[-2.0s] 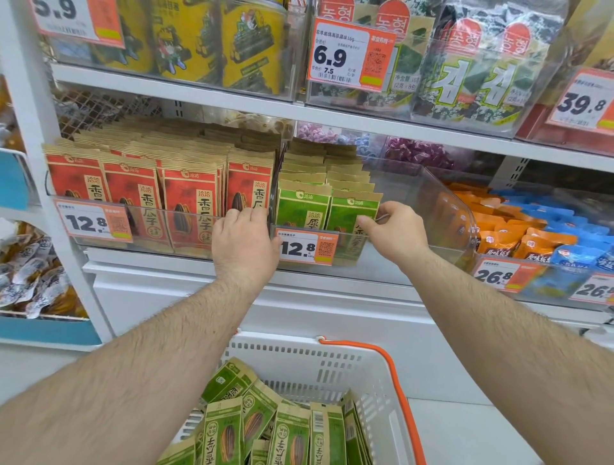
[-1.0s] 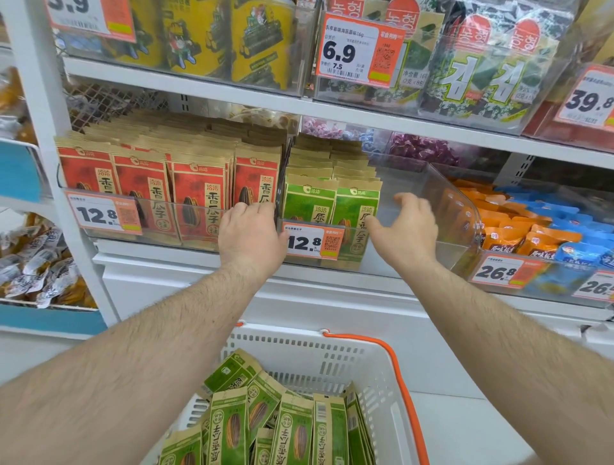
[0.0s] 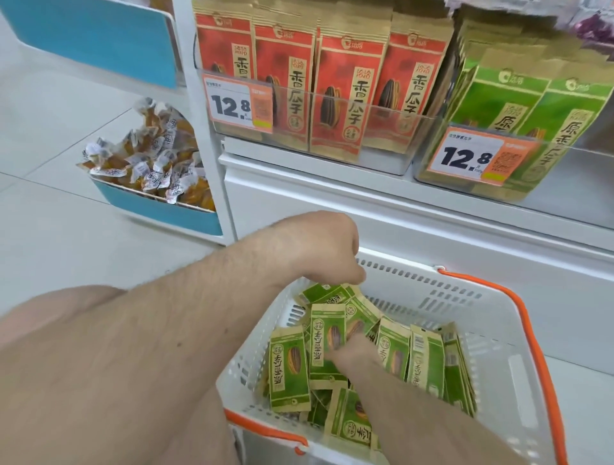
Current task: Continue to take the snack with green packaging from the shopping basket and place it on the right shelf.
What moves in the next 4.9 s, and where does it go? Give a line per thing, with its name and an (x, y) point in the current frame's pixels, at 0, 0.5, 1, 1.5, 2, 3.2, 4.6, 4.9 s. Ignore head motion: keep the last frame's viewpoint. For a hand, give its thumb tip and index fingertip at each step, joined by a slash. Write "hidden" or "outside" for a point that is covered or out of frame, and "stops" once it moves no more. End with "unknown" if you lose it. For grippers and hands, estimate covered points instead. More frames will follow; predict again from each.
green sunflower seed packet: (327, 340) (320, 341) (344, 312) (437, 261) (543, 200) (550, 134) stops
left hand: (361, 267)/(343, 259) (357, 277)/(341, 268) (354, 299)/(348, 268) (414, 279)/(422, 267) (510, 222)/(526, 204) (455, 141)/(425, 115) (507, 128)/(425, 128) (499, 128)/(426, 127)
right hand: (324, 352)/(339, 359) (313, 360)/(334, 364) (356, 289)/(350, 278) (456, 226)/(468, 198) (566, 171)/(560, 162) (557, 125)/(558, 116) (604, 25)/(521, 87) (584, 38)/(531, 71)

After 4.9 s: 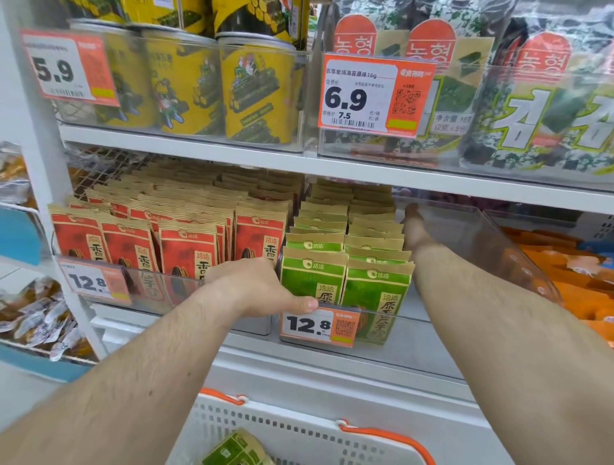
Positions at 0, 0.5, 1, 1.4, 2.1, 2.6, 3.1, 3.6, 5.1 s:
green sunflower seed packet: outside outside outside outside outside outside outside (327, 447) (410, 231)
left hand: (324, 301)/(284, 287) (323, 300)/(286, 288) (323, 301)/(276, 287) (316, 310)/(284, 271) outside/(234, 448) outside outside outside/(309, 444) (400, 287)/(382, 223)
right hand: (410, 204)/(378, 227) (416, 205)/(387, 229) (423, 220)/(369, 256) (450, 230)/(421, 255) outside outside outside (339, 458)/(335, 432) (417, 237)/(412, 237)

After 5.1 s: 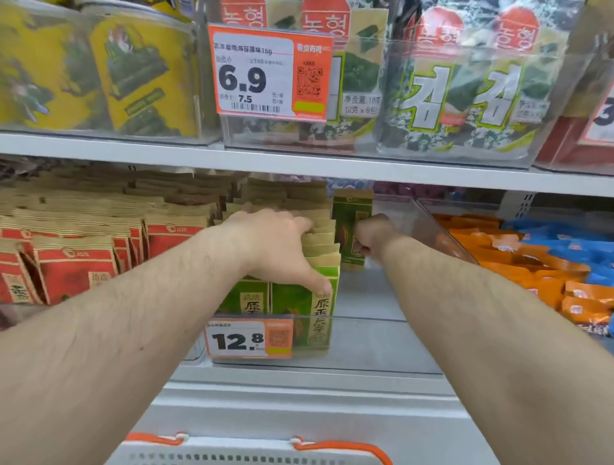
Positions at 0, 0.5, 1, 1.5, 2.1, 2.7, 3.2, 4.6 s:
green sunflower seed packet: outside outside outside outside outside outside outside (412, 286)
left hand: (333, 286)/(315, 219) (334, 286)/(316, 220) (335, 288)/(317, 219) (303, 347)/(304, 241) outside outside outside (342, 292)/(334, 247)
right hand: (358, 232)/(354, 233) (355, 224)/(356, 227) (354, 228)/(361, 234) (375, 247)/(366, 248) outside outside outside (431, 277)/(419, 277)

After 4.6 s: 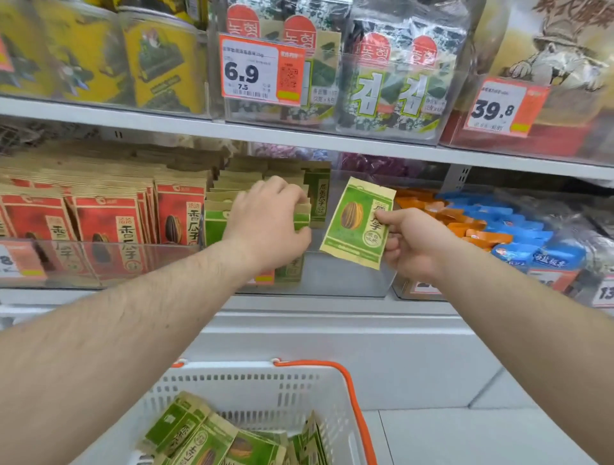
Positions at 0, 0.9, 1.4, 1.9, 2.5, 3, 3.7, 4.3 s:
green sunflower seed packet: (358, 222) (320, 196) (319, 193) (318, 193) (318, 186) stops
green sunflower seed packet: outside outside outside outside outside outside outside (193, 382)
left hand: (311, 224)/(305, 196) (302, 234)/(296, 186) (301, 235)/(295, 188) (300, 235)/(293, 188) (256, 286)/(258, 252) (196, 404)/(209, 379) (198, 430)/(201, 425) (206, 394)/(209, 385)
right hand: (371, 219)/(363, 219) (325, 196)/(328, 195) (321, 209)/(323, 203) (329, 205)/(327, 202) (319, 225)/(312, 219) (274, 453)/(280, 456) (261, 432)/(267, 436) (215, 419)/(212, 419)

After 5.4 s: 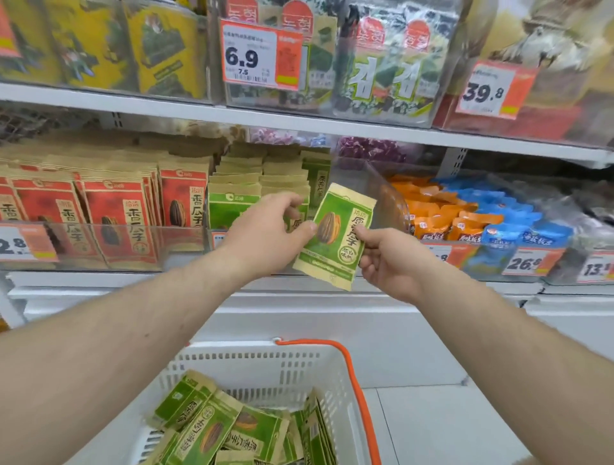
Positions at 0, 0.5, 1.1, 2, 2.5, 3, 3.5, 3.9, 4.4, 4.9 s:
green sunflower seed packet: (335, 236) (347, 185) (320, 182) (320, 184) (316, 174) stops
green sunflower seed packet: outside outside outside outside outside outside outside (224, 338) (176, 331) (196, 351)
left hand: (315, 221)/(306, 197) (306, 213)/(296, 156) (296, 211)/(295, 169) (297, 215)/(295, 173) (272, 238)/(278, 197) (194, 388)/(211, 354) (182, 400)/(192, 373) (205, 418)/(202, 437) (197, 333)/(199, 332) (204, 334)/(212, 324)
right hand: (351, 231)/(344, 237) (362, 184)/(354, 185) (329, 192)/(329, 186) (329, 196)/(323, 200) (314, 199)/(312, 179) outside/(228, 461) (211, 464)/outside (276, 322)/(266, 322) (230, 356)/(220, 345) (242, 339)/(240, 335)

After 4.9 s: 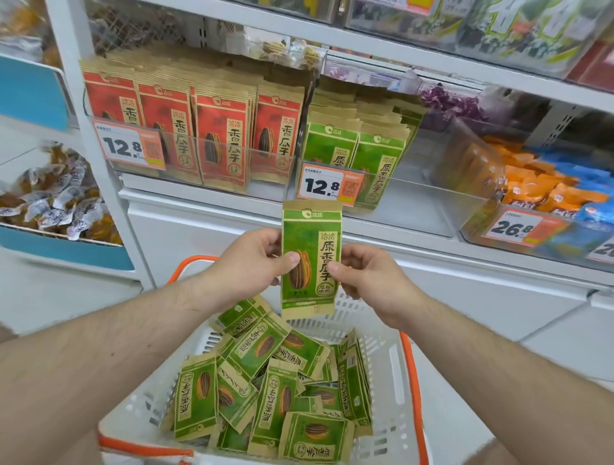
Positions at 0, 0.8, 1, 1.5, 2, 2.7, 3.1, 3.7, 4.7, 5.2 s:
green sunflower seed packet: (311, 259) (460, 160) (454, 138) (418, 134) (407, 133) (408, 135) (415, 126) hidden hidden hidden
green sunflower seed packet: (275, 406) (275, 406) (275, 406) (275, 406) (275, 406) (275, 406) (275, 406) (275, 406) (271, 407) (276, 276)
left hand: (296, 253)/(305, 246) (403, 157)/(398, 136) (394, 153)/(401, 117) (379, 160)/(390, 112) (382, 159)/(393, 109) (382, 160)/(392, 109) (380, 162)/(392, 101) (271, 274)/(282, 245) (264, 313)/(267, 303) (282, 291)/(267, 278)
right hand: (326, 265)/(323, 262) (465, 169)/(459, 167) (458, 151)/(456, 148) (418, 147)/(416, 144) (417, 141)/(412, 144) (406, 160)/(412, 152) (442, 135)/(436, 129) (324, 274)/(312, 267) (291, 391)/(286, 391) (313, 258)/(317, 268)

